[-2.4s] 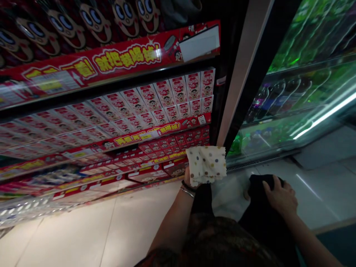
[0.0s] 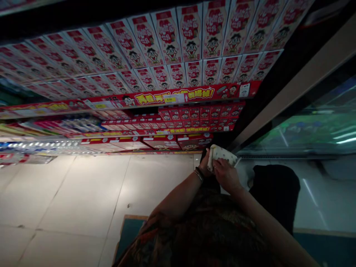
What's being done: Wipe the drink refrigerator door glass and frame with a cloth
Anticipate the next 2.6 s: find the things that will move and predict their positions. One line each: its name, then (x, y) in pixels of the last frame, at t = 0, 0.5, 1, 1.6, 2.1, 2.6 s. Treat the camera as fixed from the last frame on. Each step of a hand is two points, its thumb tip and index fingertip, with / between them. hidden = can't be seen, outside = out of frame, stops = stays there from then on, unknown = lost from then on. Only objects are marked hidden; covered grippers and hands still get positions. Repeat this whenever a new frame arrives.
white polka-dot cloth: (222, 156) (222, 156) (222, 155) (242, 174) (262, 163) (236, 168)
right hand: (217, 166)/(214, 161) (212, 164)/(211, 159) (217, 166)/(213, 160) (247, 182)/(245, 171) (270, 177)/(271, 168) (246, 180)/(243, 172)

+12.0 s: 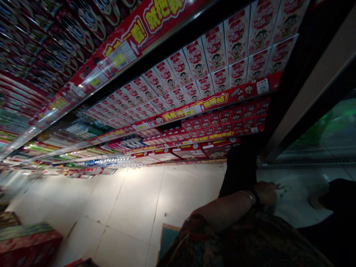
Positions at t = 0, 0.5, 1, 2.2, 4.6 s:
white polka-dot cloth: (281, 190) (281, 190) (282, 189) (280, 194) (270, 178)
left hand: (278, 199)/(276, 193) (278, 198)/(276, 194) (276, 199)/(277, 194) (282, 200)/(278, 192) (274, 178)/(275, 185)

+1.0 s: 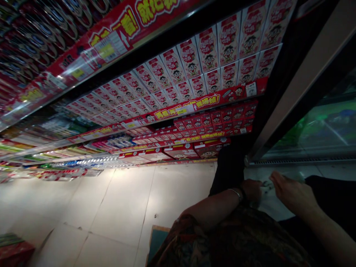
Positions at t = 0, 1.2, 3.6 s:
white polka-dot cloth: (267, 186) (265, 191) (256, 177)
left hand: (261, 196)/(263, 192) (266, 196)/(263, 190) (260, 176)/(261, 183)
right hand: (272, 180)/(275, 181) (265, 192)/(262, 188) (258, 188)/(259, 188)

